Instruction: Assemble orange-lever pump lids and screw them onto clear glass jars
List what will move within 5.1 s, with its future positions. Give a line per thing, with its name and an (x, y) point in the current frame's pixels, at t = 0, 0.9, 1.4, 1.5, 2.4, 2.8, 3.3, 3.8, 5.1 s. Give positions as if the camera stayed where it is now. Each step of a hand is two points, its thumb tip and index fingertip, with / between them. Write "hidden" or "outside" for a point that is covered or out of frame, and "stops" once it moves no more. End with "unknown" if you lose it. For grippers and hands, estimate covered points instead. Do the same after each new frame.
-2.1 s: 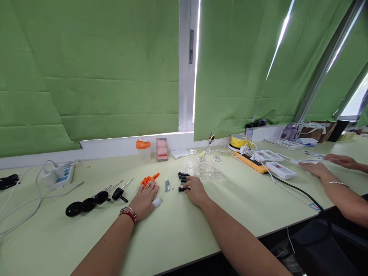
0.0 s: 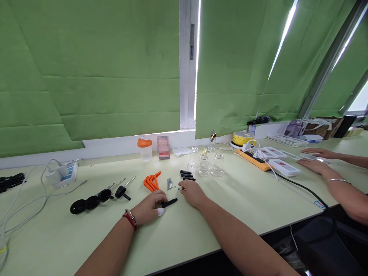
black plastic pump tube: (169, 202) (156, 201) (159, 198) (160, 198) (163, 199) (165, 199) stops
left hand: (161, 212)/(168, 205) (161, 195)/(159, 198) (164, 199)/(161, 201) (165, 198)/(162, 200) (170, 205)/(163, 205) (170, 205)/(163, 207) (170, 204)/(163, 207) (170, 205)/(167, 207) (171, 205)/(166, 207)
right hand: (183, 190)/(178, 188) (181, 191)/(175, 189) (181, 193)/(177, 191) (181, 193)/(177, 191) (185, 188)/(180, 187) (182, 192)/(179, 192) (180, 195)/(179, 197) (170, 192)/(168, 194) (183, 194)/(178, 193)

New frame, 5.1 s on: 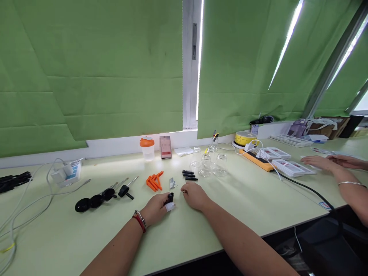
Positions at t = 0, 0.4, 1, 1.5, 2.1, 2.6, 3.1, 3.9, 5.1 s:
black plastic pump tube: (170, 198) (173, 198) (173, 198) (169, 198) (165, 204) (147, 209) (148, 206) (147, 200) (147, 200)
black plastic pump tube: (191, 179) (191, 179) (191, 179) (191, 179) (189, 178) (191, 179) (186, 186) (176, 202) hidden
small metal coil spring: (183, 192) (177, 190) (174, 192) hidden hidden hidden hidden hidden hidden
small metal coil spring: hidden hidden hidden hidden hidden hidden hidden (192, 182) (176, 191)
left hand: (174, 204)/(169, 207) (175, 204)/(170, 206) (175, 204)/(171, 206) (174, 202)/(175, 194) (164, 195)/(161, 204) (152, 198)/(152, 202) (149, 195)/(148, 200) (171, 207)/(179, 199) (173, 196)/(169, 207)
right hand: (186, 193)/(181, 193) (180, 185)/(176, 184) (177, 191)/(176, 190) (175, 199)/(171, 198) (192, 181)/(188, 177) (195, 183)/(191, 179) (191, 188)/(188, 186) (188, 182)/(186, 183) (182, 194)/(174, 193)

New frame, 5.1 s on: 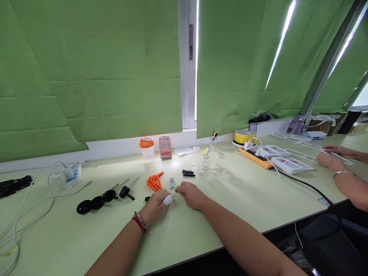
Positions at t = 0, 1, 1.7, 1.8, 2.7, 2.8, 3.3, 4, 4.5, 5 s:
black plastic pump tube: hidden (166, 200) (169, 201) (169, 201) (170, 202) (170, 201) (170, 201) (170, 201) (171, 202) (174, 202)
small metal coil spring: (177, 191) (186, 188) (187, 186) (188, 186) (188, 188) (185, 192) stops
left hand: (173, 195)/(169, 206) (175, 206)/(172, 202) (177, 208)/(175, 207) (177, 209)/(175, 208) (177, 208)/(175, 208) (177, 208)/(175, 208) (177, 208)/(175, 208) (176, 209)/(175, 208) (176, 209)/(175, 208) (180, 211)/(178, 211)
right hand: (182, 193)/(175, 193) (185, 192)/(181, 189) (185, 191)/(183, 186) (185, 190)/(183, 185) (192, 187)/(191, 186) (197, 189)/(195, 190) (206, 209)/(204, 211) (206, 209)/(207, 208) (209, 201)/(208, 200) (204, 205)/(204, 207)

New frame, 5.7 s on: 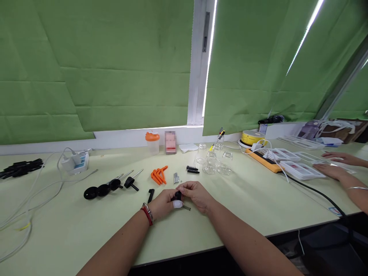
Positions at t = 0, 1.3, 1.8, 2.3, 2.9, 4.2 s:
black plastic pump tube: (178, 195) (176, 193) (176, 194) (176, 194) (173, 194) (157, 199)
small metal coil spring: (186, 208) (180, 187) (180, 187) (179, 189) hidden hidden
left hand: (184, 204)/(178, 204) (181, 201)/(176, 202) (181, 201)/(176, 202) (182, 201)/(181, 202) (178, 199)/(180, 191) (160, 187)/(160, 191)
right hand: (180, 189)/(178, 190) (182, 184)/(178, 182) (182, 186)/(178, 184) (181, 189)/(179, 188) (180, 195)/(177, 194) (175, 208)/(169, 205)

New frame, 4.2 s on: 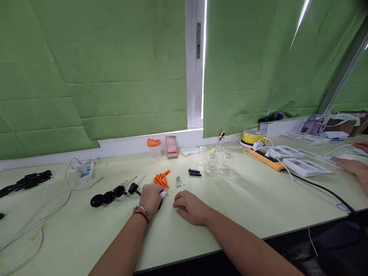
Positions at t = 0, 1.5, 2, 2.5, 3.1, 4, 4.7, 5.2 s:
black plastic pump tube: (160, 203) hidden hidden hidden hidden (154, 196) stops
black plastic pump tube: (195, 174) (193, 174) (192, 174) (193, 177) (186, 189) (174, 197) stops
left hand: (163, 192)/(164, 196) (153, 191)/(160, 192) (156, 191)/(164, 192) (157, 191)/(165, 192) (174, 195)/(177, 187) (181, 198)/(178, 200) (182, 202)/(176, 204) (181, 202)/(175, 203)
right hand: (179, 212)/(172, 209) (199, 175)/(194, 173) (198, 177)/(194, 176) (197, 178)/(193, 177) (191, 189)/(188, 189) (198, 177)/(191, 175) (195, 184)/(187, 184) (187, 190)/(180, 191)

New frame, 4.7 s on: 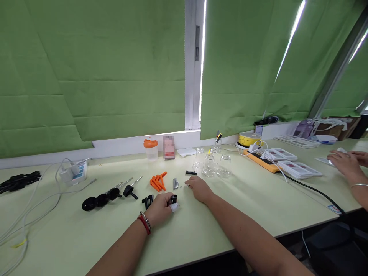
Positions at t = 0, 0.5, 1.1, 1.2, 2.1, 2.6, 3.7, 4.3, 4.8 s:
small metal coil spring: (187, 186) (182, 191) (186, 192) (186, 192) (186, 192) (187, 192) (177, 190) (175, 191) (175, 193)
right hand: (192, 186)/(184, 186) (184, 192)/(177, 194) (188, 190)/(185, 189) (188, 190)/(185, 190) (188, 191)/(186, 190) (189, 191)/(186, 189) (179, 188)/(180, 184) (178, 191)/(176, 189) (179, 195)/(175, 193)

